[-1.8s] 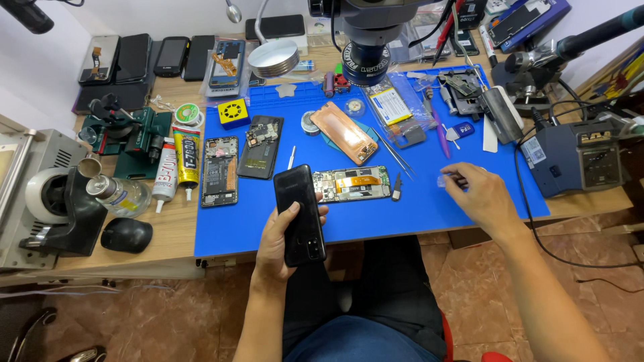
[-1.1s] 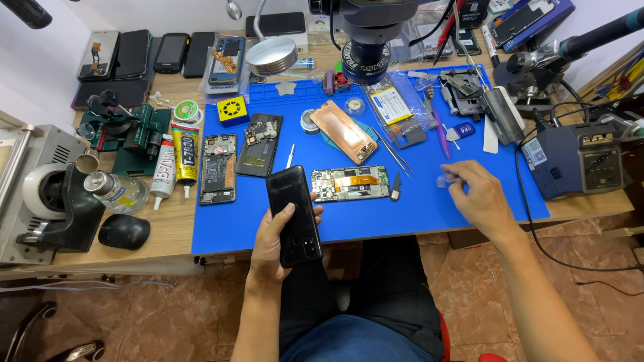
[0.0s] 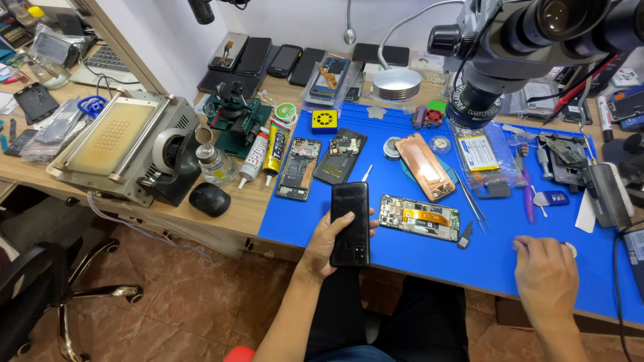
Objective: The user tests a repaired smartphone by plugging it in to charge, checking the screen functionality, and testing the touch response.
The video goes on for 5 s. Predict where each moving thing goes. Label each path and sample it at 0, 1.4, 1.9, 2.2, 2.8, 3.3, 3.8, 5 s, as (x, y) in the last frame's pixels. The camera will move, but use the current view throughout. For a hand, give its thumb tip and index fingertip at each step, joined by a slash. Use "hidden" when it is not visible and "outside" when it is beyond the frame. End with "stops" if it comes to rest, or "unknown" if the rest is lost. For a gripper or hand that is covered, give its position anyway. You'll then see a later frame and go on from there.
black smartphone: (350, 224) (361, 191) (372, 186) (377, 185) (381, 180) (385, 180) (377, 182) (377, 196)
left hand: (354, 218)/(364, 204) (361, 196)/(354, 169) (375, 180)/(374, 179) (379, 178)/(381, 187) (383, 173)/(389, 193) (385, 178)/(391, 194) (370, 176)/(372, 180) (374, 193)/(362, 169)
right hand: (520, 250)/(521, 245) (392, 218)/(378, 214) (377, 232)/(380, 202) (383, 230)/(390, 214) (382, 216)/(393, 195) (384, 213)/(394, 192) (397, 214)/(404, 192) (370, 227)/(380, 196)

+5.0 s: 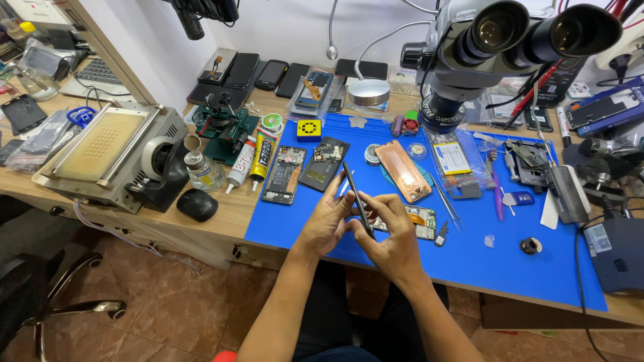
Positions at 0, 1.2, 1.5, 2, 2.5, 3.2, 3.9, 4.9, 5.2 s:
black smartphone: (358, 199) (345, 201) (350, 201) (353, 201) (355, 198) (358, 184) (366, 177) stops
left hand: (355, 197)/(345, 176) (348, 193)/(348, 181) (343, 195)/(362, 198) (347, 194)/(356, 201) (350, 195)/(359, 202) (350, 173)/(370, 187) (360, 166)/(380, 182) (364, 160)/(389, 172) (365, 167)/(388, 174)
right hand: (351, 227)/(360, 198) (350, 240)/(362, 207) (357, 223)/(361, 218) (351, 221)/(359, 220) (353, 221)/(361, 223) (349, 202)/(360, 184) (360, 196)/(370, 181) (366, 195)/(375, 182) (366, 194)/(375, 180)

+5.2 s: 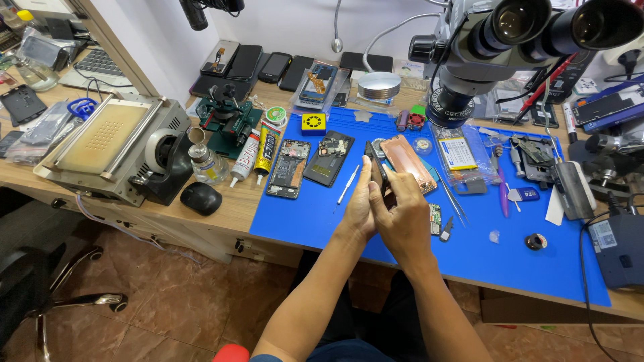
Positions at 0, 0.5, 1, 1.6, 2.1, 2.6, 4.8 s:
black smartphone: (375, 171) (362, 178) (370, 185) (357, 184) (365, 171) (377, 168) (343, 192)
left hand: (371, 162)/(394, 169) (359, 172)/(345, 154) (370, 188)/(355, 165) (361, 193)/(353, 174) (364, 181)/(354, 167) (375, 173)/(368, 164) (340, 196)/(362, 188)
right hand: (373, 188)/(382, 174) (387, 213)/(390, 189) (368, 218)/(375, 195) (353, 225)/(365, 199) (366, 200)/(375, 181) (374, 195)/(385, 176) (310, 139)/(308, 159)

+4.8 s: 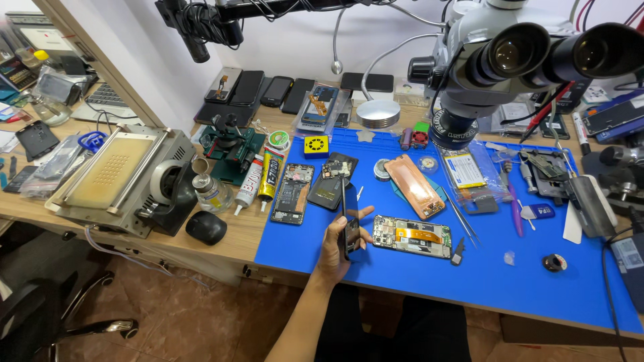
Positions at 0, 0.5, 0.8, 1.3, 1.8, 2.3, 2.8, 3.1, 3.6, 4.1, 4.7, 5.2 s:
black smartphone: (348, 218) (348, 220) (350, 216) (372, 207) (376, 210) (376, 211) (375, 214) (372, 213) (368, 212) (364, 207) (356, 215) (364, 219)
left hand: (346, 223)/(368, 213) (347, 223)/(369, 213) (349, 222)/(367, 219) (371, 200)/(381, 208) (374, 201)/(381, 211) (374, 202)/(381, 212) (374, 204)/(380, 215) (373, 201)/(379, 214) (368, 198)/(377, 210) (360, 196)/(367, 206) (361, 208)/(365, 214) (363, 207)/(372, 214)

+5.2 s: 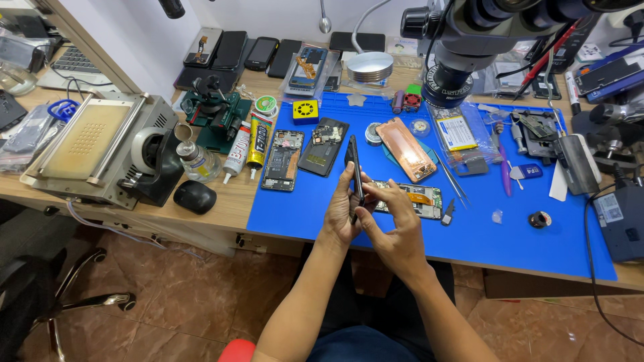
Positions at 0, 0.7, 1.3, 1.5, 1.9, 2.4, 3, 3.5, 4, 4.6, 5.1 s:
black smartphone: (354, 178) (354, 177) (378, 165) (379, 166) (382, 165) (382, 164) (382, 171) (376, 175) (375, 177) (371, 176) (355, 171)
left hand: (354, 168)/(362, 175) (353, 165)/(361, 177) (371, 148)/(375, 149) (377, 146)/(383, 139) (381, 144)/(385, 133) (377, 148)/(383, 139) (373, 146)/(386, 157) (367, 154)/(381, 169) (366, 153)/(376, 166) (359, 171)/(358, 152) (338, 167)/(361, 157)
right hand: (358, 217)/(366, 192) (354, 207)/(367, 182) (378, 177)/(394, 182) (377, 178)/(394, 183) (381, 181)/(397, 185) (380, 180)/(397, 184) (377, 176)/(394, 179) (372, 184)/(386, 175) (368, 192)/(383, 172) (382, 204)/(388, 186) (380, 215)/(392, 194)

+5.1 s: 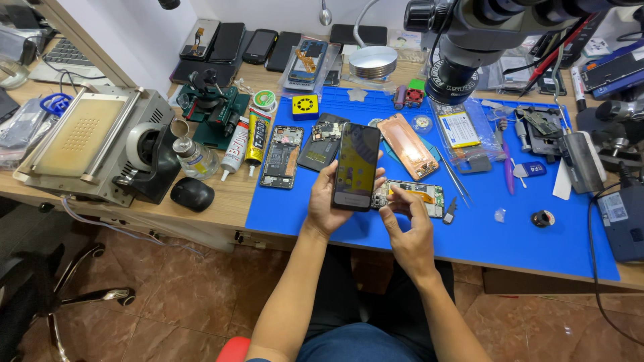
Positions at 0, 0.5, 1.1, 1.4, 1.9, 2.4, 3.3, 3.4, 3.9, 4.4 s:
right hand: (381, 213)/(394, 191) (368, 231)/(365, 211) (357, 231)/(352, 211) (359, 231)/(355, 208) (355, 224)/(355, 198) (362, 215)/(364, 187) (362, 216)/(362, 192) (359, 218)/(358, 194) (378, 202)/(388, 171) (401, 171)/(423, 142)

